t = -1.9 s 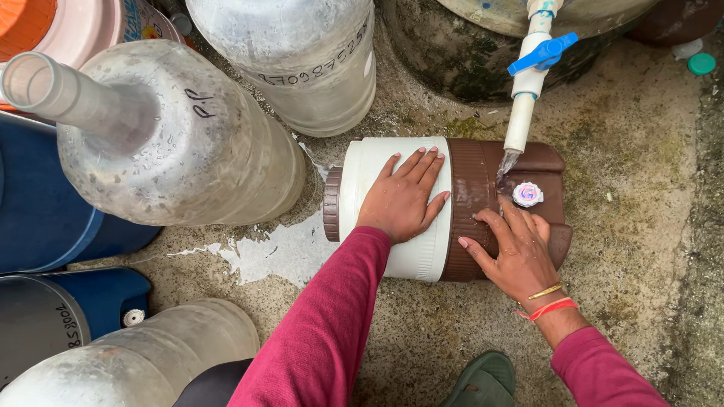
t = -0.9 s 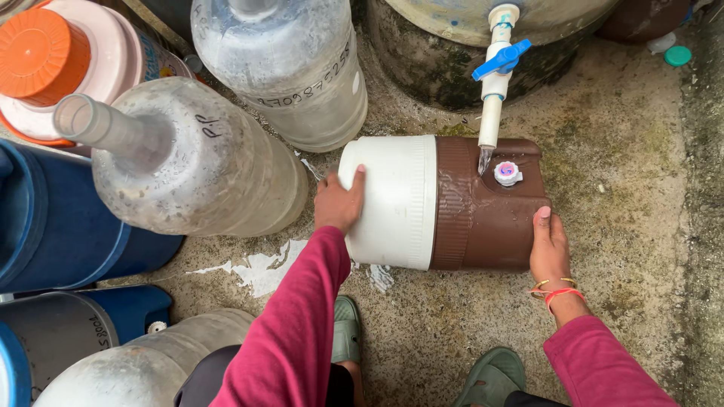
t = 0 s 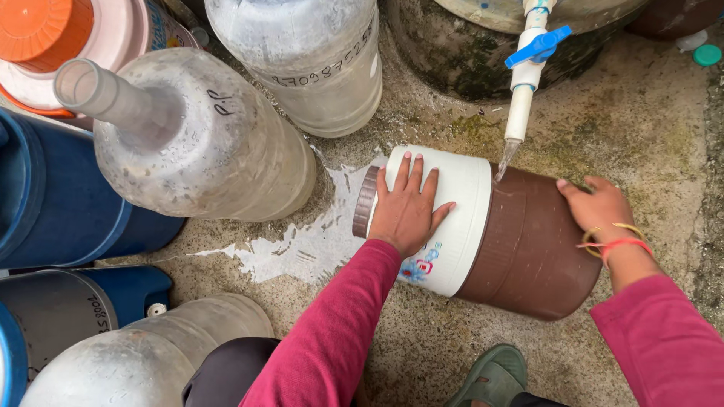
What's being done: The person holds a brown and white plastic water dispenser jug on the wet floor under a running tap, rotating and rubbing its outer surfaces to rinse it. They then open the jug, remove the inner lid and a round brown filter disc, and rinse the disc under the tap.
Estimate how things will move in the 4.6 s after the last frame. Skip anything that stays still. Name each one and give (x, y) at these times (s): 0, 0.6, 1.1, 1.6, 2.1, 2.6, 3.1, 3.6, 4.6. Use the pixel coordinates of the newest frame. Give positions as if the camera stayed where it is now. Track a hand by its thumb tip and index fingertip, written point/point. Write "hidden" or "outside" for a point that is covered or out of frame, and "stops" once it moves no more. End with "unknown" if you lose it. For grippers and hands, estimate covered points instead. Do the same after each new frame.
brown and white water dispenser jug: (480, 231) (483, 229) (486, 221) (489, 230) (486, 228) (480, 213) (482, 200) (466, 203) (435, 213)
left hand: (452, 203)/(432, 167) (440, 192)/(437, 162) (444, 187)/(434, 174) (445, 219)/(438, 198) (443, 210)/(433, 192) (442, 182)/(431, 167) (404, 168)/(383, 165) (386, 174)/(366, 193) (403, 177)/(375, 151)
right hand: (560, 179)/(579, 189) (486, 158)/(494, 157) (460, 201)/(464, 171) (455, 182)/(453, 168) (486, 168)/(493, 159) (475, 205)/(488, 169) (571, 193)/(605, 176) (577, 195)/(563, 204) (430, 173)/(447, 152)

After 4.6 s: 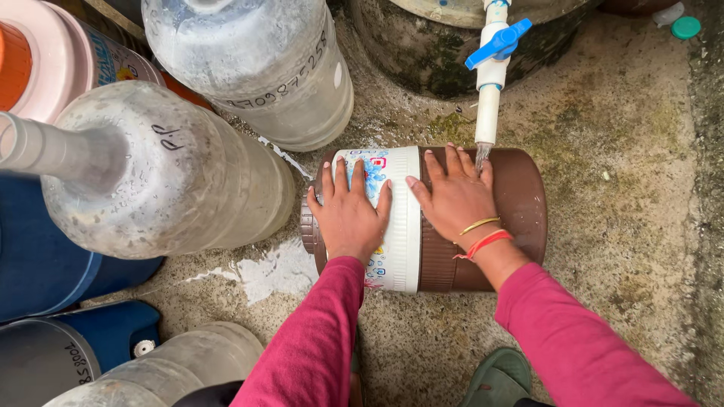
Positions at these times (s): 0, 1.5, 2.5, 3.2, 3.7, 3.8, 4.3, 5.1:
brown and white water dispenser jug: (424, 219) (449, 268) (441, 271) (431, 273) (428, 265) (431, 261) (450, 270) (454, 273)
left hand: (387, 185)/(356, 161) (452, 280)/(464, 165) (430, 274)/(430, 176) (422, 272)/(442, 179) (423, 246)/(422, 161) (428, 246)/(427, 159) (447, 262)/(450, 166) (461, 266)/(451, 161)
right hand: (416, 179)/(432, 154) (462, 178)/(460, 189) (462, 189)/(447, 196) (431, 164)/(422, 181) (481, 182)/(462, 171) (504, 172)/(482, 168) (451, 166)/(468, 185) (428, 148)/(415, 158)

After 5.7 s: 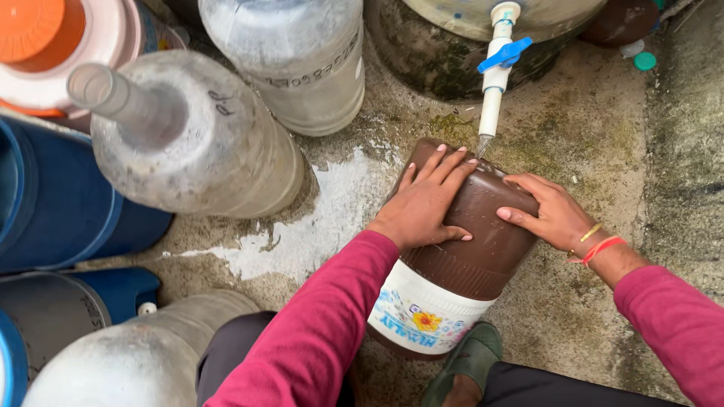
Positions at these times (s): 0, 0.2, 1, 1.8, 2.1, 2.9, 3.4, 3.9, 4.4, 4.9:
brown and white water dispenser jug: (452, 249) (454, 242) (476, 222) (475, 203) (479, 195) (479, 205) (479, 201) (478, 200) (482, 191) (483, 193)
left hand: (465, 242)/(472, 161) (472, 252)/(479, 175) (428, 257)/(422, 189) (406, 259)/(417, 166) (411, 244)/(421, 148) (413, 260)/(424, 172) (413, 256)/(424, 166) (413, 256)/(424, 164) (419, 226)/(431, 135) (410, 206)/(447, 156)
right hand: (501, 213)/(505, 182) (518, 208)/(524, 182) (553, 169)/(552, 178) (445, 146)/(453, 135) (458, 194)/(464, 160) (451, 164)/(460, 143) (441, 214)/(448, 168) (438, 209)/(456, 156) (487, 174)/(514, 142) (490, 176)/(522, 150)

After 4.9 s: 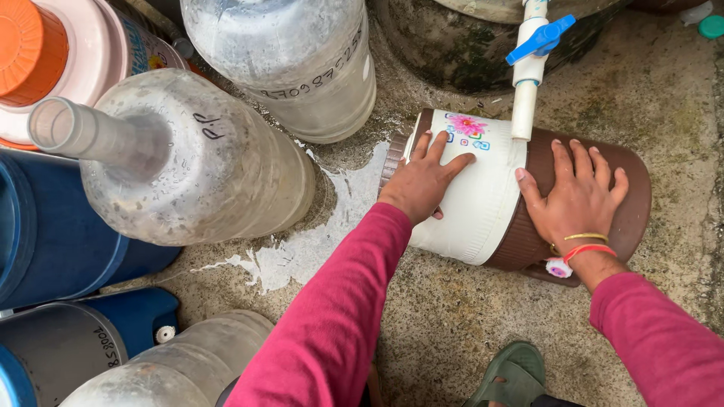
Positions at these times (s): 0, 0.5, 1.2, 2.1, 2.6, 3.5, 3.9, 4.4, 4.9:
brown and white water dispenser jug: (514, 196) (519, 201) (513, 210) (465, 243) (454, 252) (408, 228) (406, 225) (405, 217) (407, 218)
left hand: (432, 213)/(471, 157) (454, 210)/(444, 159) (433, 184)/(419, 153) (488, 187)/(438, 138) (490, 203)/(447, 136) (456, 225)/(431, 174) (452, 206)/(428, 163) (446, 188)/(423, 148) (449, 195)/(426, 152)
right hand: (522, 176)/(558, 145) (521, 190)/(556, 159) (505, 214)/(555, 183) (474, 245)/(529, 248) (499, 210)/(526, 168) (467, 171)/(469, 158) (454, 155)/(466, 147) (499, 230)/(502, 217) (495, 220)/(504, 212)

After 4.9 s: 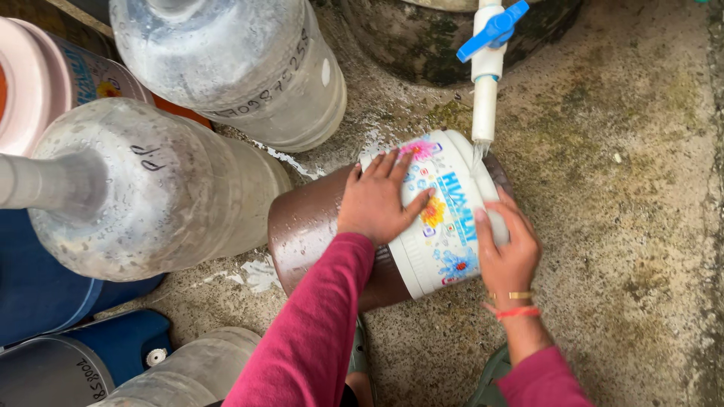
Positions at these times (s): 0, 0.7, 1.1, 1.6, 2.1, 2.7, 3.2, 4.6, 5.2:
brown and white water dispenser jug: (389, 220) (400, 231) (408, 237) (386, 219) (388, 212) (388, 217) (398, 213) (430, 196) (429, 195)
left hand: (430, 193)/(404, 150) (453, 212)/(421, 170) (462, 226)/(428, 181) (432, 184)/(395, 147) (426, 171)/(396, 135) (360, 216)/(334, 181) (320, 210)/(275, 203) (410, 169)/(396, 137) (414, 168)/(398, 136)
right hand: (480, 216)/(489, 206) (448, 172)/(461, 147) (441, 148)/(443, 141) (481, 197)/(482, 179) (504, 230)/(503, 224) (499, 217)/(504, 210) (494, 218)/(500, 208) (425, 189)/(437, 151) (461, 202)/(466, 175)

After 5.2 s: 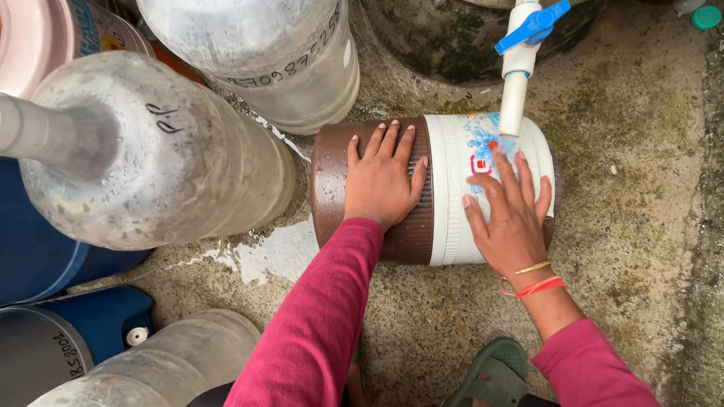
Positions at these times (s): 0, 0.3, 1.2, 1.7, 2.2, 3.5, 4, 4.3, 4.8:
brown and white water dispenser jug: (433, 189) (435, 192) (434, 206) (435, 199) (437, 195) (435, 215) (437, 214) (433, 211) (425, 211)
left hand: (422, 161)/(407, 127) (423, 168)/(408, 132) (419, 201)/(408, 161) (425, 187)/(411, 147) (423, 176)/(411, 139) (423, 228)/(409, 183) (425, 226)/(411, 180) (427, 217)/(411, 174) (415, 217)/(400, 172)
right hand: (464, 199)/(472, 172) (463, 207)/(473, 178) (437, 141)/(446, 128) (478, 156)/(499, 131) (443, 227)/(462, 185) (460, 181)/(464, 153) (440, 146)/(446, 137) (475, 187)/(503, 155) (500, 143)/(511, 140)

